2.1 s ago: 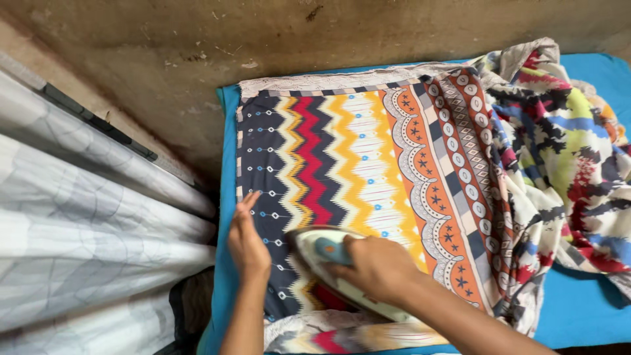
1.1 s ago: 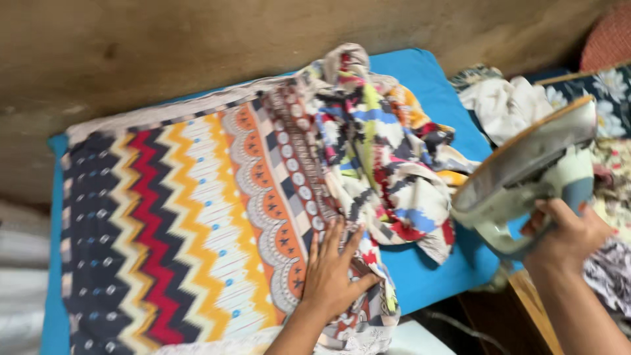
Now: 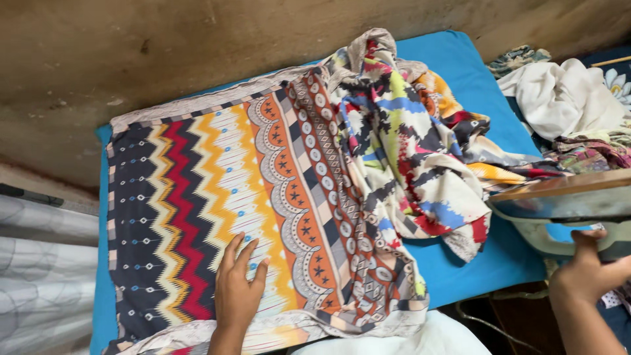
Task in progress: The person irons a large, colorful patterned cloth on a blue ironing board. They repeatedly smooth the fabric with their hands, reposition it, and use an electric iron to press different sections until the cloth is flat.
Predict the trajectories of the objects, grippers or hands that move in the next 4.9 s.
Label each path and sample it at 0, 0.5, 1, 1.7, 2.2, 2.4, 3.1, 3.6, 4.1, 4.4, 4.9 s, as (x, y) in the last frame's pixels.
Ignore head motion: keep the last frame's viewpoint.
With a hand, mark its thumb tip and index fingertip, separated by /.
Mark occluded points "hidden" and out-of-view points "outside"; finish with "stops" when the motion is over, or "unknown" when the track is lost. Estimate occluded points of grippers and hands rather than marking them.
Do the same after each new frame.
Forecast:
pale green electric iron: (564, 212) (542, 211) stops
large colorful patterned cloth: (306, 202) (307, 199) (300, 204) (312, 235) (335, 226) (323, 202) (319, 176) (309, 179) (290, 162) (309, 181) (320, 203)
left hand: (265, 262)/(254, 242) (174, 286)/(164, 260) (110, 293)/(115, 288) (103, 333)/(101, 334) (194, 187)/(187, 173) (161, 171)/(160, 168) (151, 112)/(153, 109) (124, 126)/(126, 122) (136, 175)/(127, 177) (191, 305)/(183, 283) (175, 327)/(183, 305)
right hand: (576, 240)/(600, 234) (357, 241)/(380, 216) (331, 208)/(339, 205) (343, 279)/(343, 272) (350, 144)/(349, 138) (336, 85)/(334, 82) (352, 52)/(362, 48) (356, 56)/(364, 49) (318, 125)/(317, 110) (353, 247)/(349, 233) (381, 261)/(373, 251)

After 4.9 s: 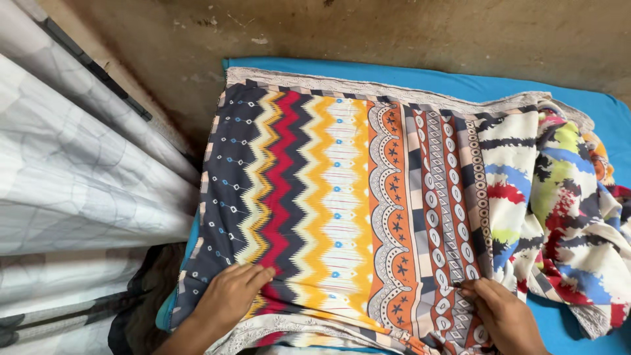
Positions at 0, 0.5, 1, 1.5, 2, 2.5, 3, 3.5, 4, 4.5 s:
pale green electric iron: outside outside outside outside outside outside outside (473, 238) (380, 129) (337, 116)
large colorful patterned cloth: (414, 217) (413, 216) (408, 204) (405, 199) (405, 218) (400, 221) (400, 221) (400, 221) (400, 221) (387, 198)
left hand: (257, 288)/(270, 270) (252, 299)/(264, 293) (329, 143)/(330, 122) (331, 119)/(334, 97) (270, 190)/(250, 168) (429, 253)/(420, 221) (490, 313)/(476, 277) (324, 261)/(298, 245) (240, 155)/(215, 140) (231, 107)/(231, 98)
right hand: (472, 299)/(465, 287) (460, 306)/(460, 303) (412, 159)/(411, 147) (413, 134)/(410, 117) (460, 256)/(458, 230) outside outside (462, 223)/(481, 211) (358, 105)/(390, 106) (316, 102)/(334, 94)

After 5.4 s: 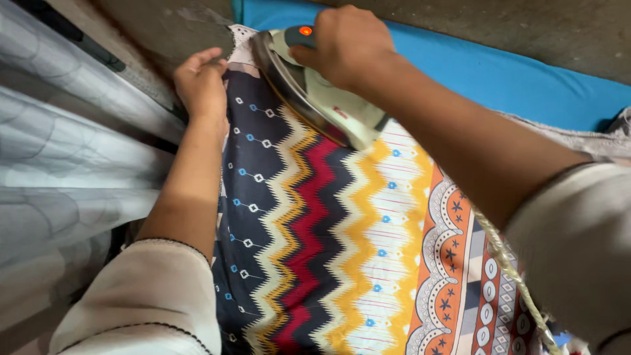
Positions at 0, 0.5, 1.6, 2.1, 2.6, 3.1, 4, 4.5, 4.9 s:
pale green electric iron: (317, 91) (296, 94) (449, 171) (483, 203) (509, 190) (499, 148) (458, 143) (523, 216) (532, 226)
large colorful patterned cloth: (414, 232) (402, 220) (442, 253) (443, 275) (444, 245) (450, 240) (477, 239) (477, 239) (457, 294)
left hand: (226, 65)/(225, 49) (204, 71)/(211, 66) (361, 84)/(355, 50) (459, 119)/(452, 111) (445, 97)/(443, 94) (427, 86)/(421, 81) (434, 55)/(439, 40) (492, 126)/(495, 113) (527, 142)/(527, 134)
right hand: (296, 52)/(328, 43) (269, 53)/(301, 45) (462, 130)/(459, 153) (515, 168)/(509, 186) (516, 162)/(518, 171) (505, 130)/(518, 120) (463, 128)/(476, 118) (548, 187)/(535, 193) (551, 196)/(548, 214)

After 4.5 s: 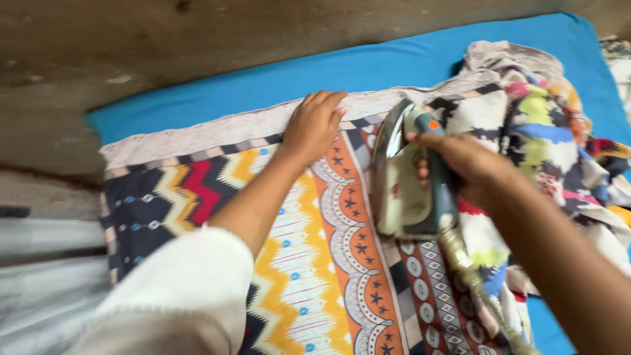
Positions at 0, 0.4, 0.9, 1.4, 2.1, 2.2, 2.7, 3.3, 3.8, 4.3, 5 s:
pale green electric iron: (412, 173) (429, 179) (408, 138) (391, 109) (358, 138) (359, 132) (411, 115) (267, 177) (271, 278) outside outside
large colorful patterned cloth: (370, 237) (418, 267) (390, 231) (380, 214) (377, 237) stops
left hand: (342, 109)/(340, 95) (395, 93)/(392, 86) (362, 71)/(367, 66) (334, 92)/(325, 90) (287, 160)/(259, 130) (280, 162)/(253, 132) (273, 164)/(245, 133) (191, 183)/(162, 160) (171, 305)/(170, 277) (226, 343)/(208, 313) (423, 341)/(407, 313)
right hand: (411, 138)/(408, 147) (411, 149)/(419, 166) (397, 98)/(401, 111) (387, 65)/(390, 74) (345, 119)/(355, 123) (349, 111)/(359, 118) (402, 80)/(407, 87) (263, 150)/(271, 150) (295, 255)/(297, 250) outside outside

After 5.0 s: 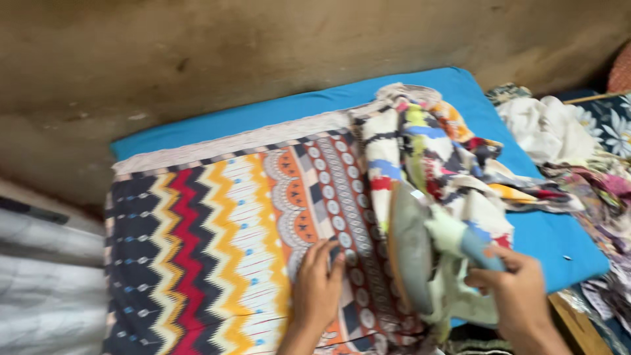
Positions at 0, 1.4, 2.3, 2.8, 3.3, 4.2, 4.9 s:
pale green electric iron: (444, 258) (580, 246) (566, 251) (523, 233) stops
large colorful patterned cloth: (325, 227) (325, 227) (311, 234) (306, 231) (293, 232) (300, 220) (289, 187)
left hand: (339, 256)/(332, 243) (274, 256)/(250, 254) (255, 241)/(246, 240) (234, 239)/(232, 237) (57, 269)/(49, 271) (210, 179)/(204, 179) (150, 109)/(148, 115)
right hand: (472, 280)/(469, 265) (573, 274)/(593, 264) (571, 279)/(598, 274) (355, 281)/(365, 256) (224, 314)/(221, 302) (351, 146)/(352, 122) (383, 77)/(382, 85)

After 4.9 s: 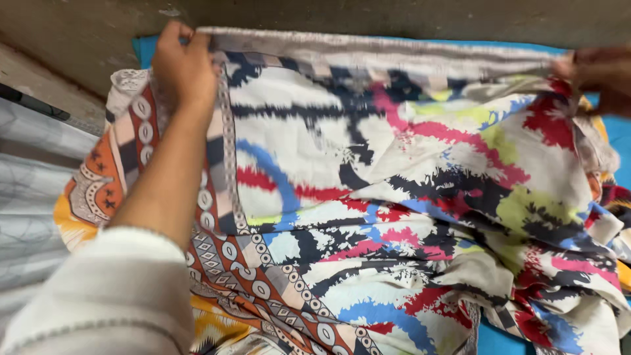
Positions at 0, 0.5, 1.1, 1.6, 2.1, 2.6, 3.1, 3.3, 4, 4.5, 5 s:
large colorful patterned cloth: (355, 192) (353, 198) (362, 234) (356, 241) (363, 223) (345, 216) (352, 219) (352, 206) stops
left hand: (200, 34)/(195, 42) (282, 178)/(273, 165) (302, 315)/(307, 299) outside/(231, 348) (415, 344)/(444, 313) (463, 311)/(477, 306) (275, 73)/(265, 54) (234, 45)/(230, 40) (279, 100)/(267, 69) (272, 149)/(266, 115) (308, 212)/(294, 178)
right hand: (560, 68)/(544, 77) (469, 188)/(492, 172) (479, 299)/(492, 273) outside/(472, 353) (545, 167)/(562, 156) (574, 91)/(584, 78) (525, 120)/(533, 104) (548, 65)/(540, 64) (426, 106)/(451, 73) (438, 163)/(449, 135) (448, 240)/(461, 208)

